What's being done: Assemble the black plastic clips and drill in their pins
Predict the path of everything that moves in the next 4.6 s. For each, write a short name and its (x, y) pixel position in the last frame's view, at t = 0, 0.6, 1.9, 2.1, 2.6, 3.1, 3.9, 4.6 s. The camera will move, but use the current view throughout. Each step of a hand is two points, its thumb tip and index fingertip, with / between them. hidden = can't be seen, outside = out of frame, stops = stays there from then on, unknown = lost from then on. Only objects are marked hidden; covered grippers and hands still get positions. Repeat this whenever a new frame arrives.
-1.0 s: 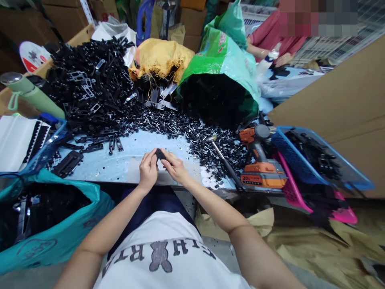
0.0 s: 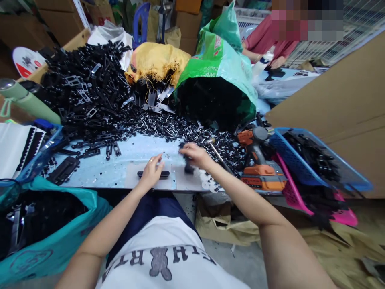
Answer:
black plastic clip housing: (153, 174) (148, 173) (144, 178) (147, 174) (154, 172) (154, 172) (154, 171) (166, 227)
black plastic base plate: (187, 159) (172, 181) (168, 178) (169, 177) (180, 176) (180, 176) (173, 175) (193, 237)
left hand: (161, 164)/(162, 154) (161, 175)/(162, 167) (161, 184)/(159, 173) (165, 182)/(163, 169) (134, 141)/(135, 137) (137, 170)/(138, 167) (143, 176)/(146, 168) (153, 214)/(166, 221)
right hand: (185, 153)/(180, 150) (175, 184)/(178, 179) (167, 181)/(172, 176) (170, 181)/(175, 176) (176, 143)/(174, 140) (175, 143)/(174, 140) (168, 177)/(164, 172) (188, 219)/(179, 215)

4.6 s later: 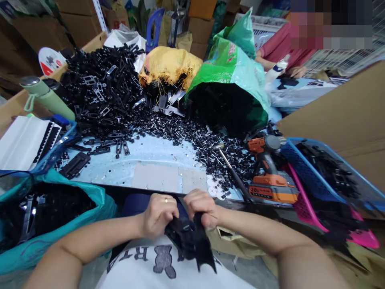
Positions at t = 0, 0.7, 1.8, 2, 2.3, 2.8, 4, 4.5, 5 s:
black plastic clip housing: hidden hidden (177, 169) (184, 168) (189, 173) (187, 179) (187, 176) (186, 177) (182, 179)
left hand: (168, 216)/(177, 224) (157, 132)/(152, 127) (157, 178)/(158, 177) (159, 179)/(157, 179) (162, 179)/(158, 176) (163, 180)/(158, 178) (161, 179)/(158, 177) stops
right hand: (201, 224)/(189, 220) (177, 115)/(180, 112) (174, 164)/(176, 153) (180, 174)/(174, 164) (177, 178)/(177, 169) (174, 179)/(178, 173) (178, 179)/(179, 178) (177, 180)/(176, 178) (171, 179)/(172, 169)

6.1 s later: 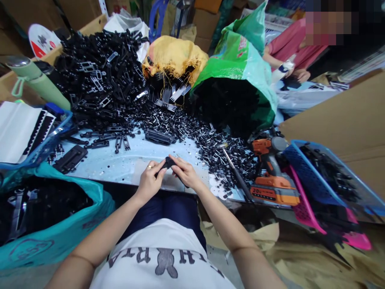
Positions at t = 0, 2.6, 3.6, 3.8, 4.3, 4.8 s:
black plastic clip housing: (171, 163) (225, 168) (225, 168) (204, 160) (186, 159) (180, 166)
black plastic lever arm: (161, 168) (165, 196) hidden hidden hidden hidden
black plastic lever arm: (126, 143) (126, 143) (126, 143) (126, 143) (127, 142) (162, 163)
left hand: (165, 169)/(167, 159) (166, 204)/(156, 207) (171, 185)/(170, 173) (162, 172)/(160, 162) (135, 143)/(129, 140) (166, 167)/(165, 158)
right hand: (171, 168)/(166, 156) (178, 183)/(177, 171) (311, 165)/(308, 162) (195, 161)/(195, 151) (180, 155)/(181, 144) (176, 169)/(175, 159)

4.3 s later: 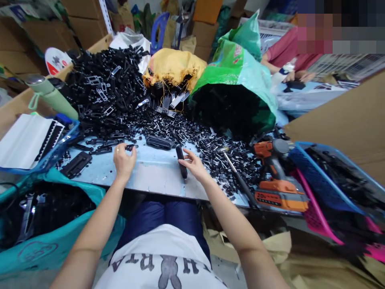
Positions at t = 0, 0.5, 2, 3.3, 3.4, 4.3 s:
black plastic clip housing: (182, 162) (176, 169) (178, 175) (172, 178) (171, 179) (170, 175)
black plastic lever arm: (128, 148) (161, 167) (165, 177) hidden hidden hidden
left hand: (135, 149)/(130, 145) (165, 170)/(164, 162) (165, 170)/(160, 163) (181, 182)/(184, 174) (180, 182)/(183, 177) (187, 198)/(187, 175)
right hand: (179, 159)/(181, 148) (176, 173)/(175, 163) (183, 152)/(182, 142) (192, 196)/(192, 190) (192, 197)/(193, 192) (192, 194)/(197, 192)

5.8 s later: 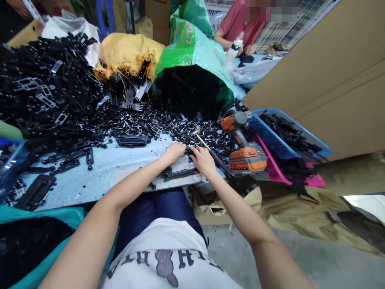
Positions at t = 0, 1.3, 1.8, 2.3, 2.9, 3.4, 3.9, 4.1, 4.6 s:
black plastic clip housing: (158, 171) (155, 169) (156, 168) (157, 166) (157, 167) (161, 168) (170, 241) (164, 206) hidden
black plastic lever arm: (151, 184) (147, 178) (147, 178) (148, 177) (150, 179) hidden hidden hidden hidden
black plastic base plate: (182, 173) (182, 173) (182, 173) (182, 173) (182, 173) (179, 174) (189, 236) (168, 207) hidden
left hand: (182, 149)/(183, 150) (137, 163)/(139, 165) (140, 165)/(141, 167) (139, 163)/(142, 165) (150, 178)/(146, 182) (160, 177)/(160, 167) (148, 237)/(166, 229) (153, 220)/(159, 186) (138, 145)/(135, 131)
right hand: (190, 155)/(189, 150) (172, 175)/(167, 168) (173, 176)/(167, 168) (174, 175)/(168, 167) (144, 172)/(139, 164) (174, 179)/(177, 166) (178, 222)/(164, 220) (150, 172)/(143, 161) (138, 112)/(138, 107)

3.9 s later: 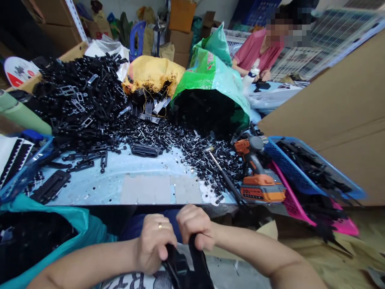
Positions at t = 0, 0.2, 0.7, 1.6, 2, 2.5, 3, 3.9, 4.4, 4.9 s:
black plastic clip housing: (175, 265) (172, 224) hidden hidden hidden hidden hidden hidden hidden hidden
black plastic base plate: (200, 263) (180, 226) hidden hidden hidden hidden hidden hidden hidden hidden
black plastic clip housing: hidden hidden hidden (167, 180) (166, 182) (163, 177) (156, 174) (155, 185) (153, 185) (157, 186)
black plastic lever arm: hidden hidden hidden (132, 152) (154, 181) (157, 179) hidden hidden hidden (152, 197)
black plastic base plate: hidden hidden hidden hidden hidden hidden hidden (194, 157) (196, 169) (193, 161)
bunch of black clip housings: hidden hidden (150, 119) (145, 149) stops
left hand: (160, 255)/(175, 250) (162, 238)/(171, 201) (151, 156)/(150, 142) (137, 152)/(134, 147) (155, 183)/(157, 169) (157, 178)/(159, 168) (152, 178)/(150, 167) (162, 189)/(165, 184) (163, 188)/(165, 183) (130, 149)/(130, 141)
right hand: (188, 245)/(172, 239) (161, 185)/(156, 172) (155, 124)/(156, 120) (171, 188)/(169, 174) (165, 176)/(162, 167) (166, 185)/(165, 170) (159, 180)/(157, 166) (191, 169)/(190, 160) (200, 174)/(199, 167) (196, 166)/(195, 161)

